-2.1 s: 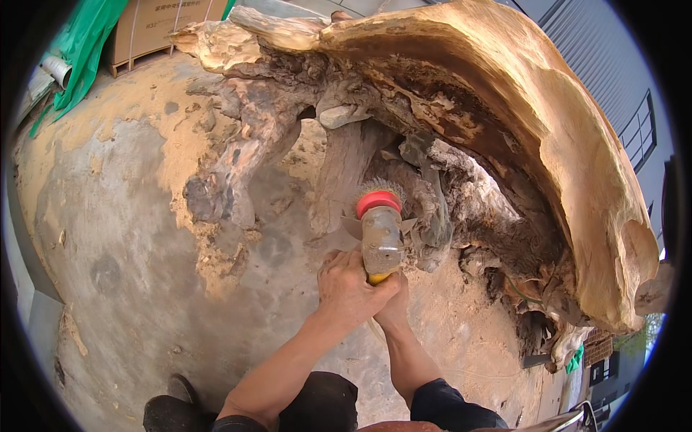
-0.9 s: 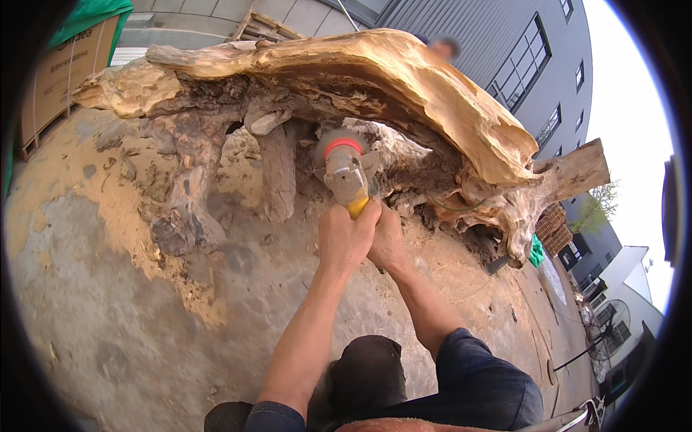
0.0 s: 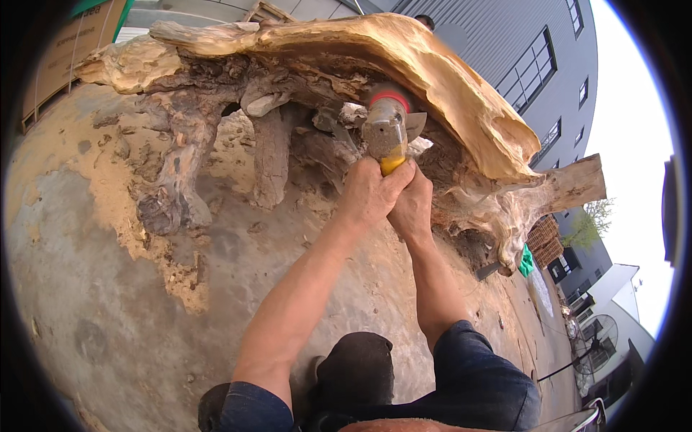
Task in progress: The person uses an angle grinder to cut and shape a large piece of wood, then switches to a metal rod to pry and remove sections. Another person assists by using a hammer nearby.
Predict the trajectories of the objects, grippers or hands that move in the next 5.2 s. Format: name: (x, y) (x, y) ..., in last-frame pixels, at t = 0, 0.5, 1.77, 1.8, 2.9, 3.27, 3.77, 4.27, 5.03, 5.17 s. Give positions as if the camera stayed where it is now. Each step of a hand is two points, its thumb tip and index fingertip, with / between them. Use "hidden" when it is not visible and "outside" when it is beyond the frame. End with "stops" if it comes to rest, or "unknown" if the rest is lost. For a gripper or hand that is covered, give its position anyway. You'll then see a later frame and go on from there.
yellow angle grinder with red wire cup brush: (386, 131) (396, 143) (407, 161) (408, 161) (420, 167) (419, 161) (399, 137) (390, 131) (361, 111) (369, 119)
left hand: (412, 163)/(400, 177) (417, 177)/(400, 190) (428, 198)/(422, 186) (429, 197)/(423, 185) (430, 208)/(427, 193) (428, 199)/(423, 193) (414, 174)/(406, 177) (402, 165)/(395, 174) (380, 150)/(377, 157) (384, 154)/(381, 160)
right hand: (379, 171)/(388, 166) (386, 180)/(394, 179) (392, 199)/(404, 183) (392, 199)/(405, 183) (398, 204)/(408, 192) (396, 199)/(405, 188) (382, 176)/(391, 170) (374, 169)/(382, 166) (355, 156)/(364, 151) (356, 159)/(366, 154)

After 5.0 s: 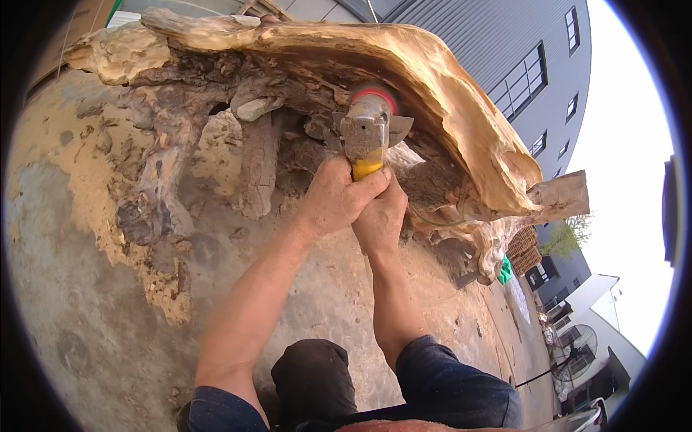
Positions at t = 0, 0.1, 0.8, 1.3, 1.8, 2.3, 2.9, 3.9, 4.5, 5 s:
yellow angle grinder with red wire cup brush: (367, 131) (375, 140) (355, 122) (383, 151) (398, 166) (397, 165) (373, 161) (385, 155) (385, 152) (360, 130)
left hand: (387, 177)/(380, 182) (391, 182)/(385, 186) (379, 165)/(373, 175) (397, 189)/(389, 198) (408, 202)/(400, 207) (405, 203)/(399, 206) (389, 199)/(385, 204) (406, 205)/(403, 200) (404, 202)/(400, 198) (385, 180)/(381, 177)
right hand: (356, 179)/(365, 172) (357, 182)/(367, 176) (351, 164)/(355, 163) (368, 189)/(374, 186) (378, 199)/(384, 196) (376, 199)/(384, 197) (364, 196)/(371, 194) (368, 201)/(382, 188) (370, 197)/(381, 187) (350, 178)/(362, 163)

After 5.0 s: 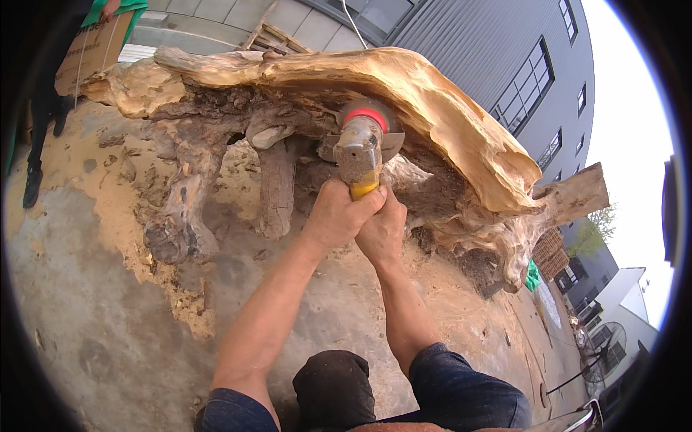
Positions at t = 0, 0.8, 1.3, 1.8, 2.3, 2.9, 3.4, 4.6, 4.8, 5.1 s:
yellow angle grinder with red wire cup brush: (359, 150) (344, 147) (334, 135) (326, 137) (326, 139) (327, 137) (305, 130) (312, 125) (334, 130) (319, 125)
left hand: (384, 193)/(382, 191) (368, 182)/(366, 189) (359, 168)/(357, 183) (345, 164)/(347, 175) (345, 167)/(344, 179) (344, 168)/(341, 185) (325, 156)/(327, 168) (339, 161)/(342, 170) (359, 168)/(360, 168) (349, 149)/(354, 151)
right hand: (354, 194)/(366, 179) (344, 185)/(353, 181) (338, 173)/(345, 171) (326, 173)/(335, 175) (324, 176)/(332, 175) (325, 174)/(331, 174) (309, 164)/(319, 164) (319, 172)/(333, 151) (333, 177)/(350, 155) (337, 165)/(348, 153)

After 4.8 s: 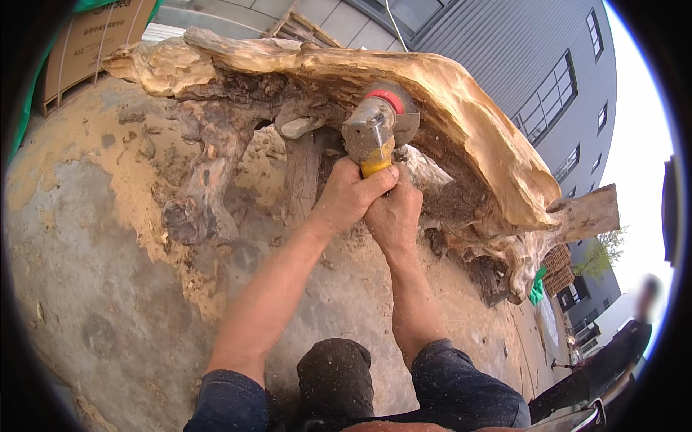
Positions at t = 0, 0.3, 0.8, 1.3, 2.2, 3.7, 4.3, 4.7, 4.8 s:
yellow angle grinder with red wire cup brush: (371, 130) (356, 123) (327, 115) (367, 137) (338, 124) (365, 130) (328, 125) (317, 130) (296, 145)
left hand: (394, 171)/(394, 170) (385, 151)/(387, 153) (355, 127)/(363, 132) (396, 159)/(392, 159) (362, 149)/(360, 157) (402, 174)/(391, 182) (367, 157)/(362, 168) (363, 162)/(358, 168) (352, 176)/(346, 178)
right hand: (364, 176)/(382, 155) (369, 164)/(380, 153) (360, 151)/(367, 147) (376, 174)/(389, 167) (338, 155)/(347, 157) (365, 180)/(372, 177) (342, 162)/(347, 163) (339, 173)/(345, 173) (333, 189)/(341, 182)

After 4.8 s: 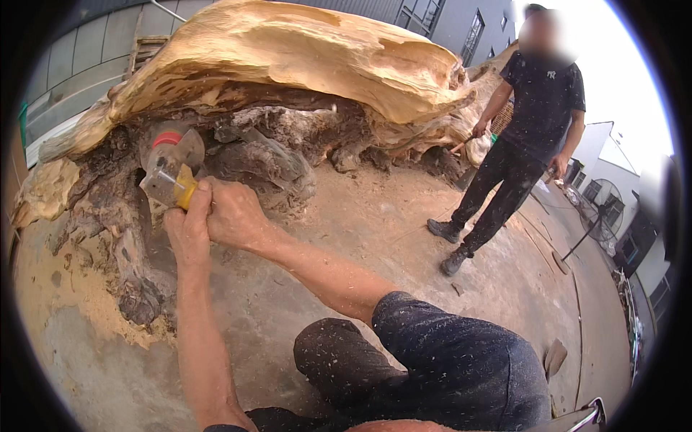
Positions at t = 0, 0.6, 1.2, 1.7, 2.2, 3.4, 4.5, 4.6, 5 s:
yellow angle grinder with red wire cup brush: (169, 176) (306, 245) (359, 311) (407, 305) (426, 294) (410, 169) stops
left hand: (206, 183)/(209, 185) (316, 278)/(311, 283) (343, 312)/(350, 311) (312, 309)/(308, 307) (297, 314)/(291, 313) (220, 120)/(229, 131) (267, 83)/(263, 82) (280, 85)/(272, 86) (230, 100)/(227, 100)
right hand: (204, 204)/(209, 191) (319, 265)/(325, 254) (377, 321)/(380, 313) (386, 347)/(386, 342) (397, 352)/(396, 346) (397, 336)/(402, 324) (369, 362)/(371, 355) (368, 364)/(370, 357) (371, 358)/(372, 353)

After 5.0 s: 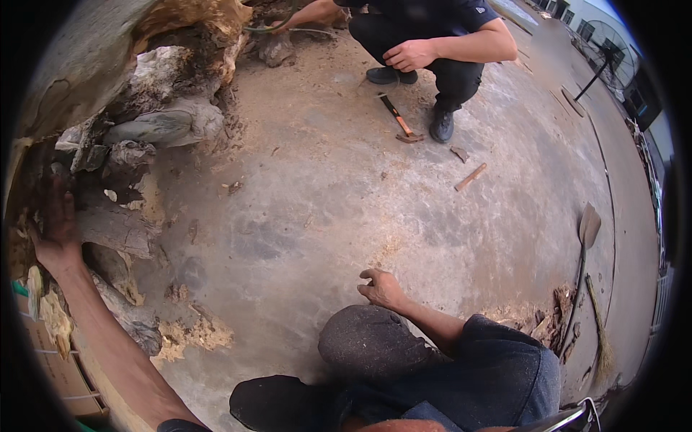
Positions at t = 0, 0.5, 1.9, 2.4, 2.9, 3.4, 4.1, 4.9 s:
left hand: (34, 195)/(45, 175) (78, 202)/(81, 192) (43, 204)/(59, 178) (48, 179)/(56, 151) (127, 114)/(131, 108) (153, 48)/(143, 41) (164, 45)/(136, 38) (116, 79)/(133, 45)
right hand: (363, 286)/(366, 276) (361, 289)/(363, 278) (354, 287)/(356, 279) (352, 290)/(355, 284) (354, 295)/(356, 290) (374, 317)/(376, 314) (371, 316)/(375, 314) (353, 302)/(353, 287)

